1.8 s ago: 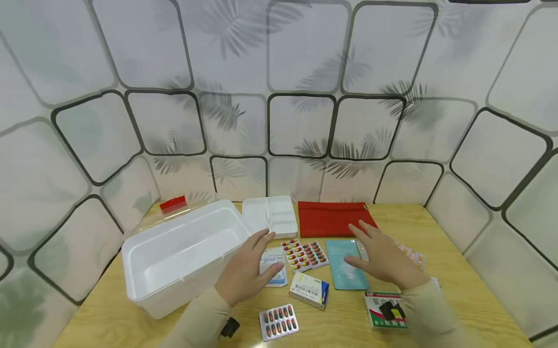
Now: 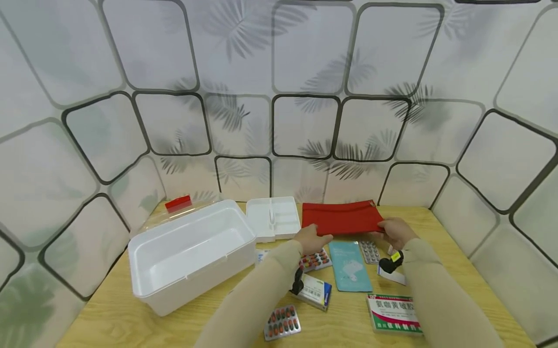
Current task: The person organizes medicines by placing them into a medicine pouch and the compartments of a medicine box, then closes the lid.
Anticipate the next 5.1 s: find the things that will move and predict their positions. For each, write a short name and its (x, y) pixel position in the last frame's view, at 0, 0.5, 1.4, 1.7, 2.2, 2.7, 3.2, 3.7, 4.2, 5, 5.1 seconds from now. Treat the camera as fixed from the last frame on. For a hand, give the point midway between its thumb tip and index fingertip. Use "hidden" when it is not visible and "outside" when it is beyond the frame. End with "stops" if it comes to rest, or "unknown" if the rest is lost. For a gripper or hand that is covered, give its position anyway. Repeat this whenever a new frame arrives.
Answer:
red zippered pouch: (342, 217) (345, 212) (352, 205) (347, 206) (323, 198) (305, 205) (306, 217) (309, 227) (305, 228) (300, 224) (301, 224)
left hand: (324, 230) (316, 225) (314, 218) (306, 217) (277, 205) (258, 208) (260, 209) (261, 209) (254, 208) (246, 205) (246, 205)
right hand: (376, 221) (378, 210) (385, 191) (387, 196) (374, 208) (348, 210) (352, 210) (354, 209) (353, 210) (360, 212) (358, 214)

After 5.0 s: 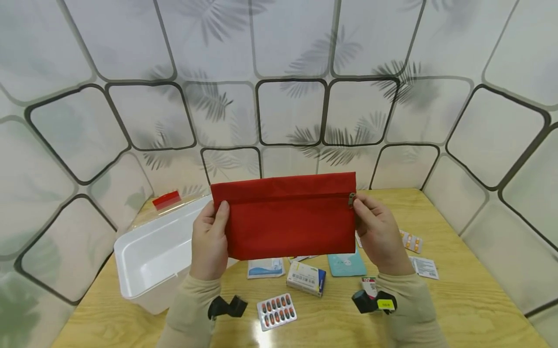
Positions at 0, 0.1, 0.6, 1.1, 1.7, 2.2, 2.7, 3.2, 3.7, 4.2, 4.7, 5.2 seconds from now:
red zippered pouch: (288, 216) (288, 216) (292, 218) (307, 214) (268, 235) (264, 236) (272, 233) (277, 237) (278, 237) (280, 238) (287, 240) (296, 239)
left hand: (231, 199) (231, 199) (235, 200) (280, 228) (300, 246) (298, 245) (290, 241) (298, 249) (294, 247) (293, 246) (289, 243) (284, 241)
right hand: (350, 200) (347, 202) (348, 198) (347, 203) (300, 235) (298, 239) (305, 233) (301, 238) (305, 235) (308, 232) (316, 226) (332, 220)

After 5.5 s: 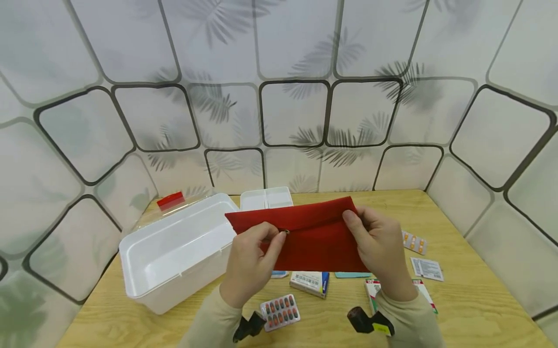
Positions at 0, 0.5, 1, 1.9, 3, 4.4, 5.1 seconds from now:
red zippered pouch: (300, 236) (305, 229) (309, 224) (313, 219) (307, 225) (294, 218) (282, 217)
left hand: (282, 239) (275, 233) (260, 227) (240, 217) (251, 214) (247, 216) (224, 205)
right hand: (342, 215) (351, 208) (361, 201) (371, 193) (362, 195) (329, 209) (332, 210)

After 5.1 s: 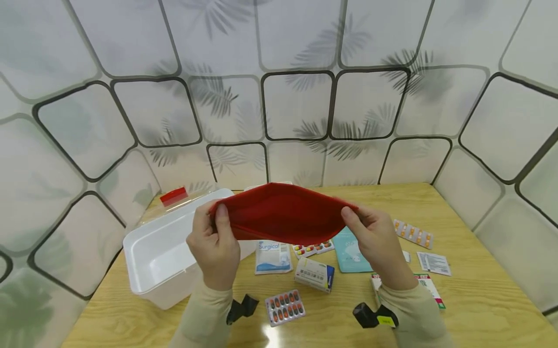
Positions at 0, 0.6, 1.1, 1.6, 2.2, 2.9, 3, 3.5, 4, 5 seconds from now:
red zippered pouch: (286, 214) (281, 214) (278, 215) (278, 216) (278, 218) (276, 216) (276, 216) (274, 216) (278, 218) (287, 223)
teal mask packet: (350, 250) (350, 250) (350, 250) (350, 250) (354, 257) (350, 253) (350, 251) (355, 221) (357, 186) (329, 195)
left hand: (227, 202) (227, 202) (226, 200) (228, 200) (227, 201) (225, 200) (225, 200) (223, 199) (227, 201) (240, 204)
right hand: (337, 206) (363, 210) (368, 258) (371, 261) (367, 260) (366, 253) (367, 249) (371, 222) (370, 198) (356, 210)

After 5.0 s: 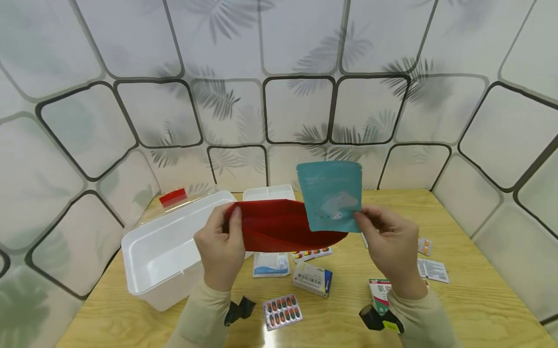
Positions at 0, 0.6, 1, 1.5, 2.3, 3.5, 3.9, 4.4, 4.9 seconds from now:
red zippered pouch: (287, 225) (282, 229) (286, 227) (298, 230) (298, 230) (274, 212) (268, 203) (259, 199) (262, 202)
teal mask packet: (332, 197) (303, 216) (294, 229) (298, 244) (304, 247) (287, 216) (282, 201) (274, 197) (278, 200)
left hand: (240, 206) (240, 206) (245, 207) (260, 214) (249, 209) (223, 199) (213, 196) (203, 194) (210, 196)
right hand: (355, 214) (333, 224) (323, 231) (312, 241) (316, 236) (327, 210) (331, 209) (367, 231) (414, 272)

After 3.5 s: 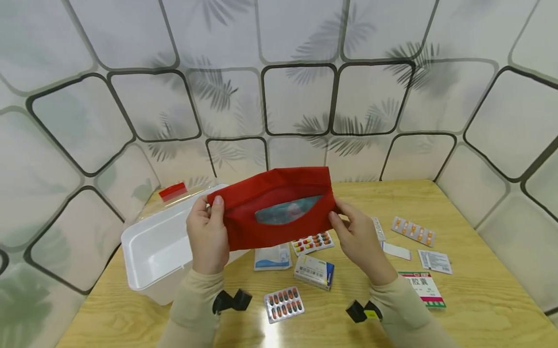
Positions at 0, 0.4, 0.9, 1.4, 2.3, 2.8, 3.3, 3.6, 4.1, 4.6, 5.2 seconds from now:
red zippered pouch: (275, 207) (268, 198) (258, 194) (262, 197) (263, 198) (264, 199) (268, 203) (270, 205) (276, 209) (284, 214) (288, 217)
teal mask packet: (288, 211) (282, 196) (274, 191) (278, 194) (279, 195) (280, 196) (284, 200) (285, 203) hidden hidden hidden
green, white and red medicine box: (419, 289) (419, 289) (419, 289) (419, 289) (374, 289) (368, 288) (374, 231) (366, 199) (358, 176) (340, 190) (289, 213)
left hand: (222, 195) (211, 192) (201, 190) (208, 192) (209, 193) (210, 194) (214, 193) (217, 193) (225, 196) (236, 199) (240, 202)
right hand: (329, 204) (333, 204) (369, 224) (417, 265) (389, 276) (389, 266) (407, 217) (403, 196) (408, 188) (400, 202) (356, 219)

